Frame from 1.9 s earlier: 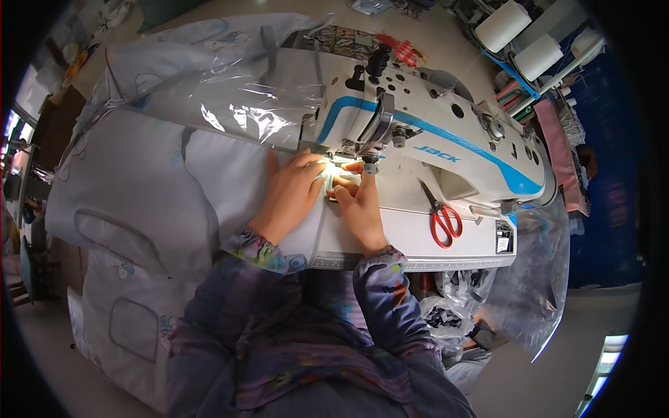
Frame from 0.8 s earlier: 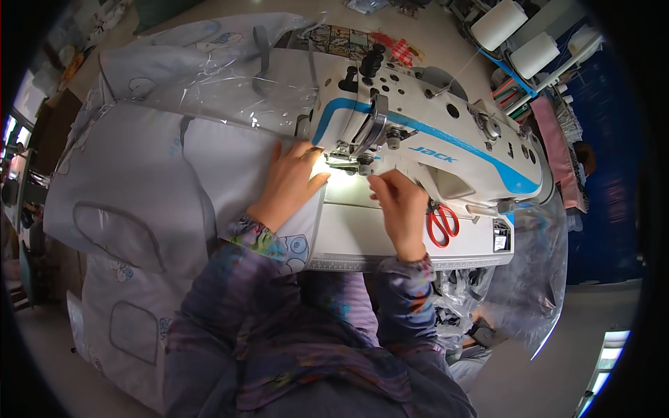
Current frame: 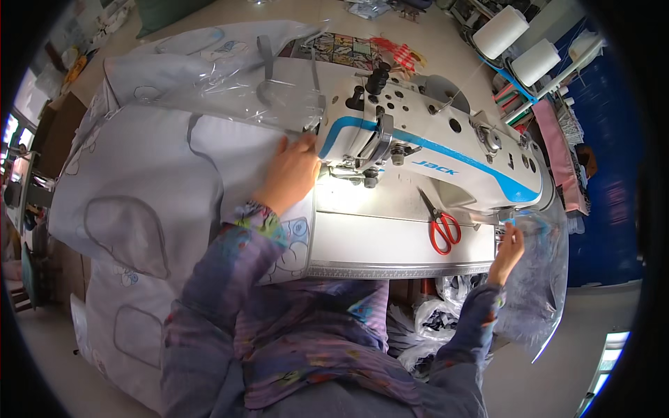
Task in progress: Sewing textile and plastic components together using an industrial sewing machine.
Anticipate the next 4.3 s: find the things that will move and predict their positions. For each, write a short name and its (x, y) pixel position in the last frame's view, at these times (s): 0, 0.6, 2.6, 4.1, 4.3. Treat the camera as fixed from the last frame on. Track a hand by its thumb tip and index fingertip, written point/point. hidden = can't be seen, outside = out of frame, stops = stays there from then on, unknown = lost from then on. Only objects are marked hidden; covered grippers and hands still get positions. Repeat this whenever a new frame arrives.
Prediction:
red-handled scissors: (440, 224) (351, 245) (429, 209) stops
gray printed panel with sewn plastic and straps: (180, 165) (177, 168) (177, 198) hidden hidden
left hand: (315, 163)/(319, 149) (313, 165)/(316, 153) (120, 282)/(111, 273) (122, 273)/(119, 271) (212, 279)/(198, 272)
right hand: (507, 227)/(503, 226) (359, 256)/(349, 234) (387, 281)/(388, 276) (373, 246)/(373, 247) (372, 243)/(371, 243)

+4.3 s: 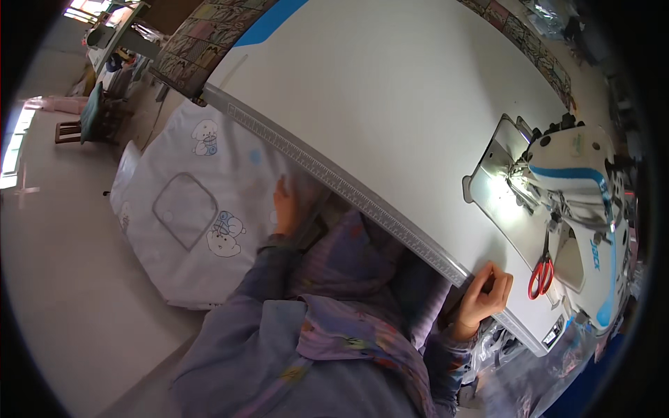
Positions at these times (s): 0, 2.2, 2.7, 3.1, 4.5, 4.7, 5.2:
gray cartoon-print fabric panel: (199, 209) (335, 92) (353, 73) (360, 88) (345, 84) (349, 86) (355, 88)
clear plastic sheet: (544, 376) (544, 376) (532, 377) (531, 376) (530, 384) stops
left hand: (299, 193)/(288, 180) (383, 43)/(392, 27) (324, 86)/(318, 71) (320, 123)/(328, 94) (277, 103)/(282, 94) (281, 107)/(283, 97) (284, 111)/(285, 101)
right hand: (490, 267)/(490, 266) (483, 334)/(480, 328) outside outside/(485, 416) outside (494, 414)/(492, 411) outside/(482, 417)

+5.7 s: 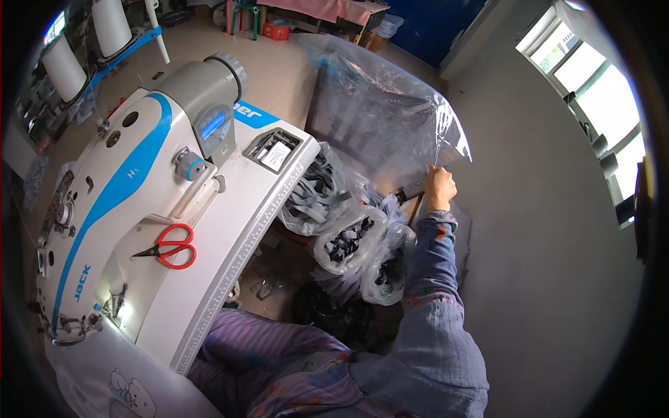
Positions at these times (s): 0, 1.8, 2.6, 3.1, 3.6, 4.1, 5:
gray cartoon-print fabric panel: (120, 378) hidden hidden (147, 417) (131, 416) outside outside
clear plastic sheet: (385, 113) hidden hidden hidden outside outside outside

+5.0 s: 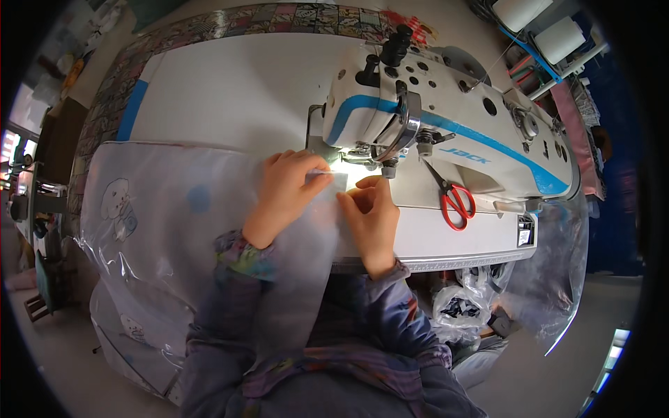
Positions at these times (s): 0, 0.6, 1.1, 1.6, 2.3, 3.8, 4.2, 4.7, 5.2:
red-handled scissors: (452, 199) (452, 199) (452, 199) (452, 199) (452, 199) (431, 219) (346, 239) (253, 155) (294, 216)
gray cartoon-print fabric panel: (193, 251) (197, 243) (201, 240) (199, 246) (204, 235) (173, 209) (164, 210) (165, 210) (181, 212)
clear plastic sheet: (188, 251) (194, 243) (196, 239) (194, 242) (199, 236) (187, 196) (193, 186) (177, 200) (183, 198)
left hand: (329, 177)/(321, 173) (330, 159)/(327, 157) (328, 147)/(326, 142) (333, 151)/(328, 143) (333, 226)/(332, 202) (303, 80)/(287, 76) (272, 125)/(261, 125) (258, 183)/(254, 173) (253, 180)/(251, 179)
right hand: (340, 198)/(347, 191) (335, 193)/(345, 161) (391, 167)/(399, 157) (373, 190)/(377, 185) (323, 319)/(310, 295) (426, 236)/(432, 200) (351, 266)/(334, 220) (261, 133)/(244, 150) (282, 222)/(285, 208)

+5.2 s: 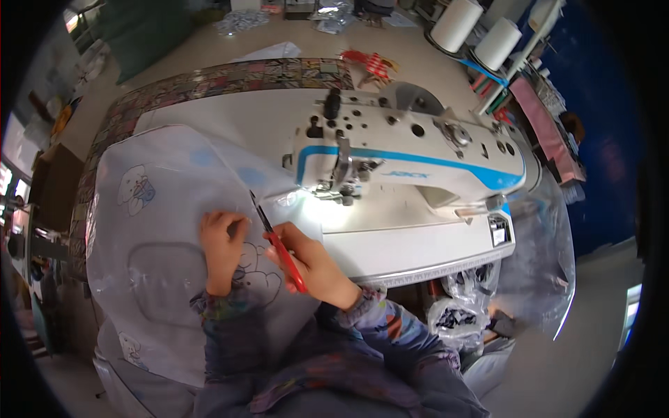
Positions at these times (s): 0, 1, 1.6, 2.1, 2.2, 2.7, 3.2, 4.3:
red-handled scissors: (277, 246) (294, 261) (414, 215) stops
gray cartoon-print fabric panel: (183, 251) (205, 249) (225, 254) (215, 262) (219, 258) (226, 267) (180, 264) (194, 260)
clear plastic sheet: (183, 240) (194, 248) (208, 263) (198, 278) (200, 273) (207, 280) (178, 276) (187, 277)
gray fabric strap: hidden hidden (482, 290) (488, 266) (490, 271) (458, 228) (262, 256) (247, 232)
left hand: (242, 223)/(239, 222) (200, 213)/(176, 192) (309, 296)/(299, 272) (307, 297)/(300, 276) (304, 295)/(300, 275) (286, 268)/(288, 261) (242, 228)/(251, 228) (307, 277)/(310, 265)
right hand: (268, 251)/(270, 241) (290, 263)/(296, 243) (467, 288)/(466, 290) (498, 258)/(498, 260) (509, 261)/(506, 265) (446, 245)/(441, 241) (275, 278)/(268, 268) (320, 242)/(323, 231)

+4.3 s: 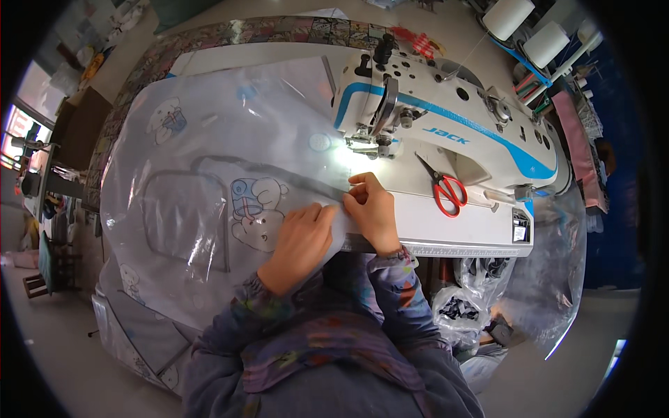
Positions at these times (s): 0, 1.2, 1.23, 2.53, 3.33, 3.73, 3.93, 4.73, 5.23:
gray cartoon-print fabric panel: (214, 193) (218, 192) (219, 192) (229, 197) (230, 178) (230, 179) (234, 182) (235, 167) (235, 159)
clear plastic sheet: (204, 209) (204, 208) (204, 208) (214, 213) (216, 189) (216, 190) (219, 192) (220, 177) (220, 164)
gray fabric strap: (274, 172) (281, 158) (281, 158) (275, 124) (275, 94) (271, 93) (276, 93) (273, 74) (272, 62)
gray fabric strap: hidden hidden hidden hidden hidden hidden hidden (258, 272) (262, 228)
left hand: (327, 227)/(332, 215) (339, 228)/(342, 204) (339, 227)/(343, 202) (314, 296)/(320, 264) (333, 251)/(337, 222) (315, 287)/(324, 260) (318, 291)/(325, 263) (333, 267)/(338, 241) (338, 244)/(338, 214)
right hand: (345, 195)/(351, 185) (322, 285)/(324, 254) (322, 283)/(325, 251) (314, 317)/(314, 287) (319, 280)/(326, 244) (307, 280)/(315, 240) (321, 289)/(326, 256) (319, 293)/(326, 252) (315, 287)/(316, 248)

